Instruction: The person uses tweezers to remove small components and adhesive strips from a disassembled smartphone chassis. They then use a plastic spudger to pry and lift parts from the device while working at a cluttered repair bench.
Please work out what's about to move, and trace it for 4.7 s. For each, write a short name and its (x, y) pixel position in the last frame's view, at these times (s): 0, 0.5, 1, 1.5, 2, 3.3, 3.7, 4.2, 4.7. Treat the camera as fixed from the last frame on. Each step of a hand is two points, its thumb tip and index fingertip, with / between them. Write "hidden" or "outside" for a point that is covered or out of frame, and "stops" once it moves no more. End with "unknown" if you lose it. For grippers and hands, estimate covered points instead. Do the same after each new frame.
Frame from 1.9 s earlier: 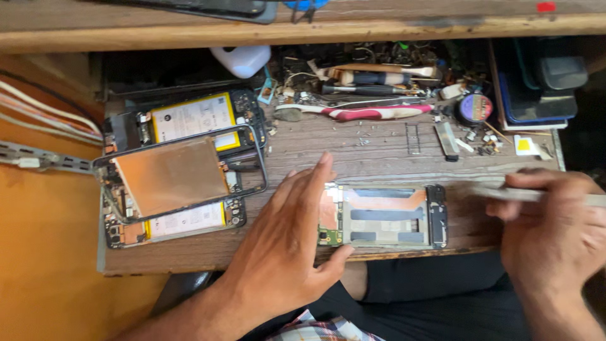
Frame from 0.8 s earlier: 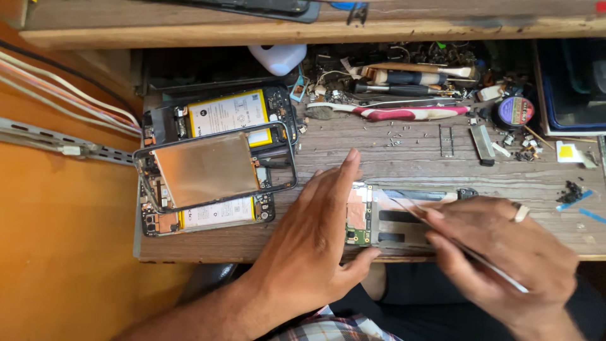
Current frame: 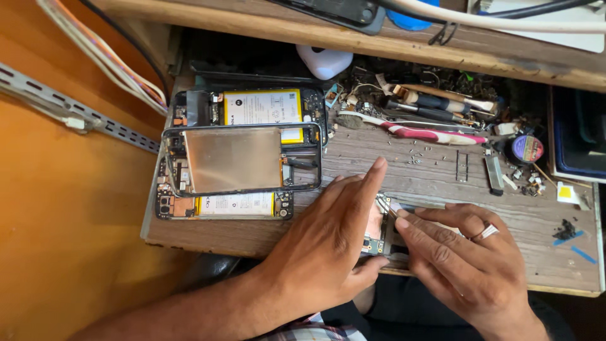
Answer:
curved metal tweezers: (392, 211) (390, 222) (391, 221) (397, 219) (399, 215) (402, 215) (402, 220) (424, 215) (410, 213)
left hand: (381, 265)/(374, 160) (376, 262)/(369, 159) (377, 262)/(368, 158) (378, 262)/(369, 157) (381, 264)/(367, 157) (380, 262)/(374, 159) (378, 262)/(374, 160) (379, 264)/(370, 157) (377, 262)/(367, 148)
right hand: (409, 243)/(403, 216) (415, 259)/(391, 226) (418, 260)/(393, 222) (414, 252)/(400, 221) (411, 240)/(404, 221) (420, 245)/(409, 220) (424, 252)/(405, 221) (436, 237)/(442, 217) (402, 207)/(401, 183)

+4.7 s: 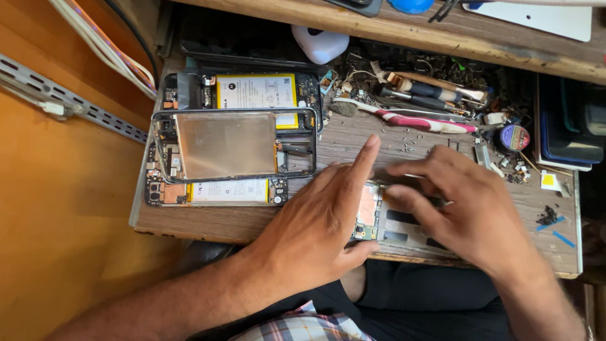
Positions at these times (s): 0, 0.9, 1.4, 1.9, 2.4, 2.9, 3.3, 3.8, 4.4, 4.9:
smartphone chassis with green circuit board: (396, 218) (387, 219) (396, 220) (403, 218) (407, 211) (416, 211) (418, 212) (421, 211) (414, 210) (414, 210)
curved metal tweezers: (405, 204) (383, 200) (404, 205) (426, 209) (448, 214) outside (601, 230) (580, 243) (474, 193) hidden
left hand: (371, 250)/(369, 134) (375, 254)/(368, 134) (374, 254)/(369, 137) (374, 252)/(371, 135) (377, 249)/(371, 131) (376, 247)/(370, 134) (375, 247)/(369, 133) (372, 242)/(381, 130) (377, 245)/(393, 142) (379, 247)/(392, 143)
right hand: (396, 198)/(396, 175) (402, 192)/(396, 183) (395, 174)/(400, 168) (434, 183)/(429, 166) (441, 219)/(436, 190) (596, 186)/(539, 195) outside/(547, 217) outside/(566, 235) (488, 212)/(495, 195) (423, 98)/(424, 82)

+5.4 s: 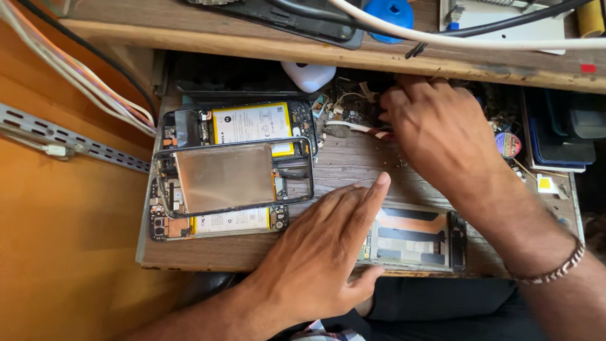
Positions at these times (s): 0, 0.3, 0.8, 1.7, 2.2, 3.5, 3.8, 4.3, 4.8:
smartphone chassis with green circuit board: (407, 238) (407, 238) (407, 238) (407, 225) stops
black precision screwdriver: (414, 130) (419, 135) (557, 215) (508, 214) (500, 228) (499, 218) (499, 226) (505, 226) (498, 227)
left hand: (377, 272)/(377, 175) (376, 270)/(380, 174) (369, 265)/(366, 168) (370, 266)/(367, 169) (370, 261)/(369, 168) stops
right hand: (392, 113)/(393, 100) (432, 137)/(439, 126) (592, 218)/(574, 204) (506, 211)/(545, 204) (487, 227)/(526, 200) (507, 215)/(531, 181) (500, 227)/(522, 185) (512, 232)/(532, 189) (481, 236)/(517, 194)

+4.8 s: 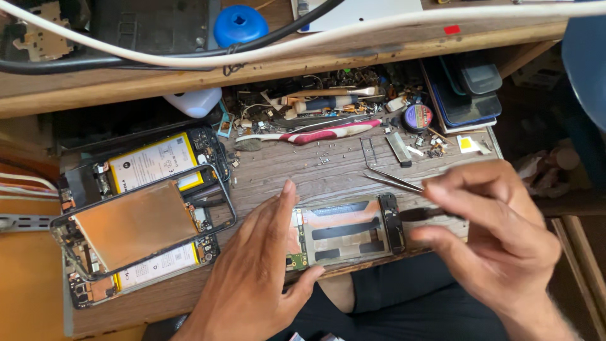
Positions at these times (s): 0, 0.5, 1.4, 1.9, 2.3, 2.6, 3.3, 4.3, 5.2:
black precision screwdriver: (428, 214) (435, 204) (448, 202) (439, 204) (426, 208) (430, 206) (430, 196) hidden hidden
right hand: (414, 227)/(433, 179) (443, 209)/(456, 161) (462, 194)/(476, 164) (452, 197)/(467, 162) (429, 209)/(442, 179) (439, 209)/(442, 173) (434, 207)/(454, 153) (411, 223)/(396, 210) (431, 206)/(408, 188)

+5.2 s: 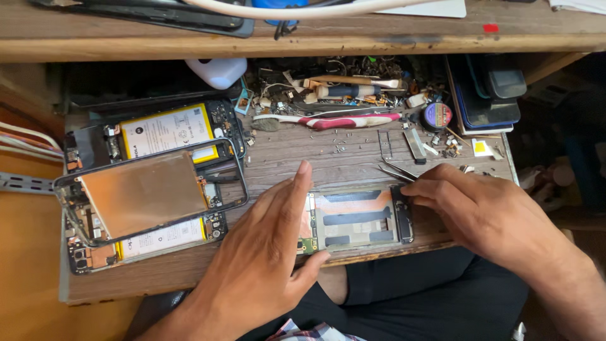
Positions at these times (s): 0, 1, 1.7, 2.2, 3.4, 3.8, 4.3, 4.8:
black precision screwdriver: hidden hidden (538, 237) hidden hidden (534, 284) hidden hidden
right hand: (441, 208)/(421, 188) (412, 214)/(405, 194) (417, 222)/(419, 211) (417, 205)/(419, 193) (425, 204)/(414, 187) (411, 238)/(396, 197) (415, 221)/(407, 190) (391, 218)/(388, 200)

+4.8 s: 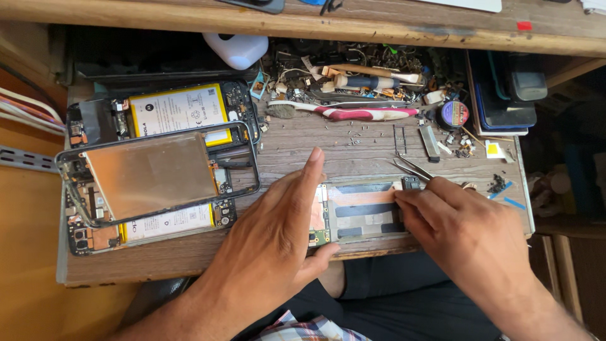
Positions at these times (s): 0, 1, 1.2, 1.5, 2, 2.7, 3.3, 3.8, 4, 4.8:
smartphone chassis with green circuit board: (364, 211) (365, 210) (368, 215) (370, 211) (368, 205) (370, 208) (397, 293) outside outside outside
curved metal tweezers: (415, 170) (415, 170) (415, 170) (415, 170) (415, 170) (415, 170) (415, 170) (415, 170) (427, 161) (474, 286)
black precision screwdriver: hidden hidden hidden hidden hidden (432, 207) (486, 243) stops
left hand: (334, 252)/(310, 151) (337, 252)/(316, 148) (339, 256)/(317, 148) (340, 255)/(315, 147) (334, 249)/(312, 151) (337, 256)/(314, 159) outside/(334, 201) (349, 339)/(348, 275) outside/(333, 277) outside
right hand: (403, 214)/(401, 196) (397, 191)/(411, 181) (351, 149)/(362, 133) (402, 124)/(403, 112) (464, 219)/(455, 202) (453, 225)/(451, 204) (448, 276)/(437, 222) (476, 238)/(489, 213) (465, 218)/(475, 207) outside

